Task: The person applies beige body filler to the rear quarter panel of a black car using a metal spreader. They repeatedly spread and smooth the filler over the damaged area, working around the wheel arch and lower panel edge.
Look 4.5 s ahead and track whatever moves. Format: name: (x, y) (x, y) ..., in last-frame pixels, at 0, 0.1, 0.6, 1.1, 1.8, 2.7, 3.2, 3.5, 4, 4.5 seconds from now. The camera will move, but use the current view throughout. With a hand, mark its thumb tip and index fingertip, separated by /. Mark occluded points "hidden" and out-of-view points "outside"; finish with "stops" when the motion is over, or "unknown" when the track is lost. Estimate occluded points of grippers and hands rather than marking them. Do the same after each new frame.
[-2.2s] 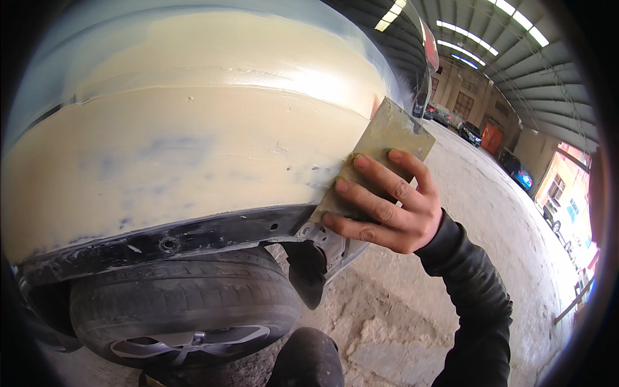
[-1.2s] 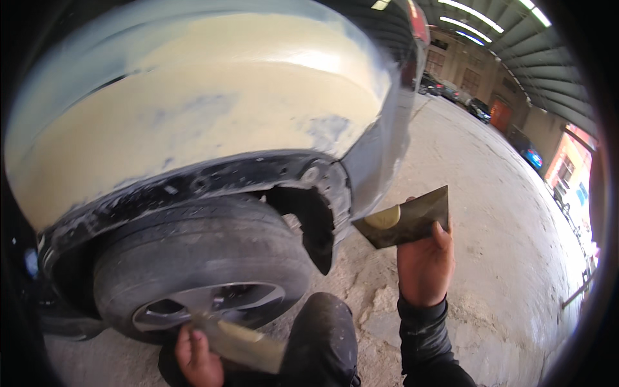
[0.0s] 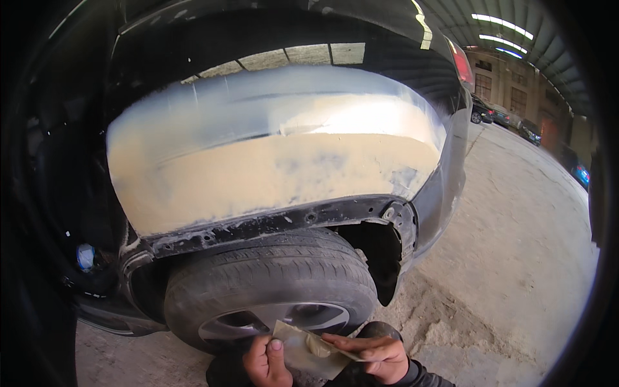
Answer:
metal filler spreader: (346, 354) (338, 351) (352, 320) (342, 339) (326, 341) (484, 85) (170, 167) (162, 179) (173, 175) (160, 159)
metal filler spreader: (308, 352) (302, 353) (342, 368) (337, 371) (275, 332) (320, 371) (316, 367) (315, 367) (316, 367) (314, 360)
left hand: (276, 340)/(282, 341) (269, 339)/(275, 340) (324, 355)/(329, 359) (310, 348)/(319, 349) (242, 342)/(252, 343) (307, 369)/(301, 361) (308, 372)/(305, 364) stops
right hand: (368, 366)/(351, 354) (357, 364)/(340, 354) (352, 310)/(330, 306) (345, 329)/(322, 325) (344, 333)/(351, 328) (484, 110)/(478, 69) (219, 222)/(168, 246) (209, 227)/(159, 244) (220, 220)/(167, 240) (206, 203)/(160, 225)

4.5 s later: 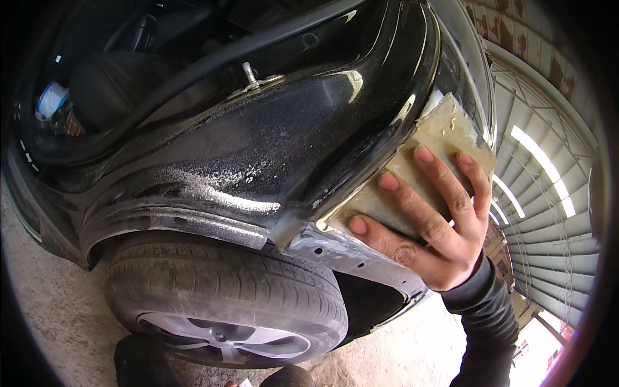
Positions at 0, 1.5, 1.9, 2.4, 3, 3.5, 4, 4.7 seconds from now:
metal filler spreader: (416, 169) (418, 184) (427, 172) (428, 199) (404, 195) (419, 219) (431, 226) (440, 238)
metal filler spreader: (246, 383) hidden hidden hidden outside outside outside outside
left hand: outside/(235, 384) outside/(234, 386) outside/(231, 382) outside/(232, 384) outside/(230, 386) outside outside/(228, 386) outside/(222, 385)
right hand: (384, 231)/(354, 224) (376, 234)/(360, 226) (392, 231)/(368, 228) (380, 253)/(356, 254) (384, 244)/(356, 229) (392, 250)/(377, 240) (402, 255)/(388, 249) (413, 261)/(401, 259)

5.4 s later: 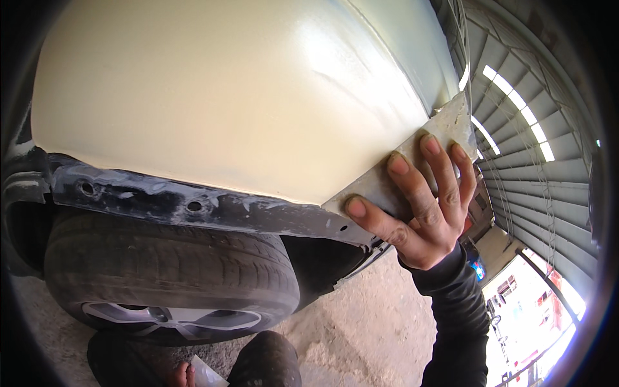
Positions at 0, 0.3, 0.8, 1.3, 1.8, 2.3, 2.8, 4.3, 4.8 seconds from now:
metal filler spreader: (408, 169) (412, 179) (418, 195) (418, 209) (414, 269) (354, 330) (296, 365) hidden (438, 86)
metal filler spreader: (207, 373) (205, 374) (201, 373) (199, 371) (203, 372) (276, 374) (269, 378) (226, 386) (214, 379)
left hand: (191, 370)/(188, 363) (190, 370)/(187, 364) (188, 369)/(183, 363) (186, 368)/(182, 364) (185, 366)/(180, 359) (225, 365)/(232, 360) (230, 365)/(230, 363) (199, 365)/(202, 370) (193, 364)/(198, 361)
right hand: (370, 205)/(344, 204) (368, 210)/(358, 207) (380, 215)/(374, 214) (389, 224)/(385, 221) (396, 283)/(401, 272) (369, 348)/(356, 324) (309, 378)/(301, 366) unknown

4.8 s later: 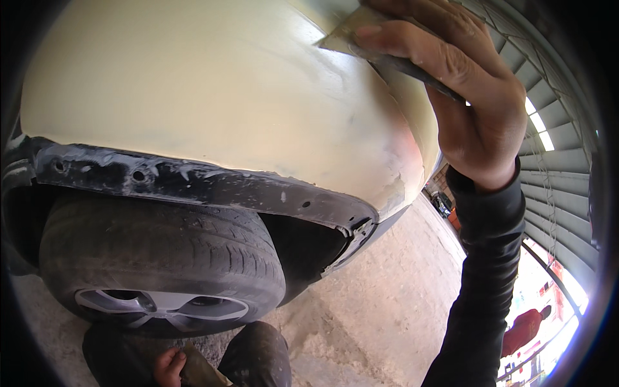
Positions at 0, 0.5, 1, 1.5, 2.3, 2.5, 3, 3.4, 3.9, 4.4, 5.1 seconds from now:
metal filler spreader: (387, 39) (422, 95) (431, 129) (435, 156) (425, 187) (423, 190) (416, 251) (312, 344) (403, 256) (459, 213) (450, 220)
metal filler spreader: (203, 370) (208, 363) (214, 362) (219, 358) (218, 355) (218, 354) (219, 351) (236, 341) (167, 341) (163, 346) (159, 348)
left hand: (181, 354)/(188, 351) (191, 352)/(192, 349) (197, 351)/(198, 349) (203, 347)/(201, 344) (204, 347)/(203, 345) (206, 352)/(203, 344) (204, 353)/(202, 337) (223, 330)/(222, 329) (147, 339)/(131, 317) (141, 348)/(127, 325) (134, 352)/(127, 330)
right hand: (386, 63)/(359, 32) (428, 123)/(416, 103) (433, 151)/(423, 136) (430, 174)/(425, 163) (413, 200)/(413, 193) (409, 206)/(410, 198) (413, 264)/(414, 247) (333, 361)/(314, 351) (395, 278)/(400, 263) (443, 217)/(445, 208) (425, 228)/(430, 214)

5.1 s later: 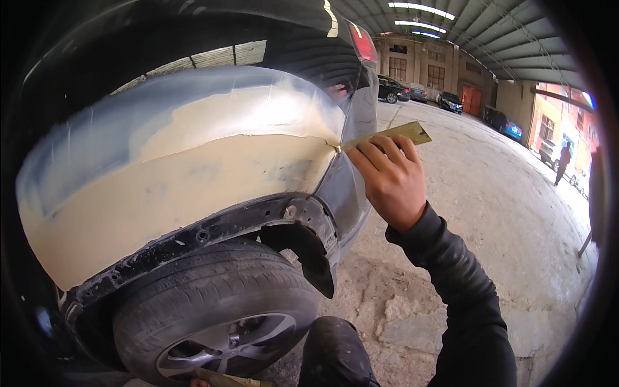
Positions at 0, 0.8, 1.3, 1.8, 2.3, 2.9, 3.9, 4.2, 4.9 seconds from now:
metal filler spreader: (389, 138) (367, 202) (304, 337) (289, 345) (317, 334) (385, 134) (359, 152) (349, 167) (273, 364)
metal filler spreader: (232, 379) (236, 383) (263, 361) (237, 374) outside (239, 384) (243, 384) (243, 384) (214, 371)
left hand: outside/(202, 376) outside/(208, 377) (219, 361)/(227, 358) (187, 373)/(195, 363) (213, 373)/(224, 363) (216, 374)/(229, 376) (229, 382)/(228, 370) (233, 382)/(229, 371) (196, 372)/(189, 358)
right hand: (367, 165)/(359, 149) (369, 224)/(359, 209) (322, 344)/(311, 336) (307, 359)/(301, 358) (322, 318)/(315, 311) (383, 142)/(378, 135) (370, 165)/(361, 154) (365, 185)/(353, 173) (302, 374)/(282, 370)

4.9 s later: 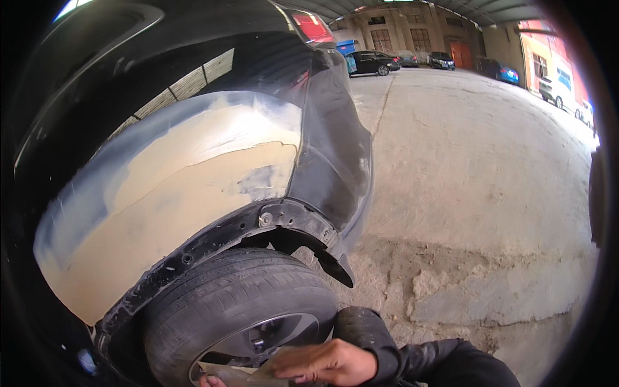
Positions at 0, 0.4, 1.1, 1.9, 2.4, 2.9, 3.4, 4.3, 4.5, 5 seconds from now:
metal filler spreader: (276, 366) (352, 175) (329, 143) (325, 163) (313, 266) (282, 369) (310, 340) (346, 243) (393, 140) (111, 215)
metal filler spreader: (235, 376) (230, 378) (243, 384) (252, 385) (257, 384) outside (234, 375) (264, 375) (274, 384) (308, 373)
left hand: (217, 379)/(212, 367) (221, 382)/(206, 371) outside/(220, 377) outside/(224, 377) (242, 384)/(224, 375) (220, 386)/(226, 381) (205, 384)/(211, 380) (244, 383)/(248, 383) (253, 386)/(257, 386) (290, 378)/(289, 374)
right hand: (306, 373)/(283, 371) (361, 153)/(359, 150) (329, 122)/(333, 119) (328, 145)/(335, 135) (327, 262)/(321, 263) (306, 372)/(293, 370) (307, 322)/(305, 318) (364, 229)/(358, 220) (412, 142)/(408, 110) (161, 250)/(128, 267)

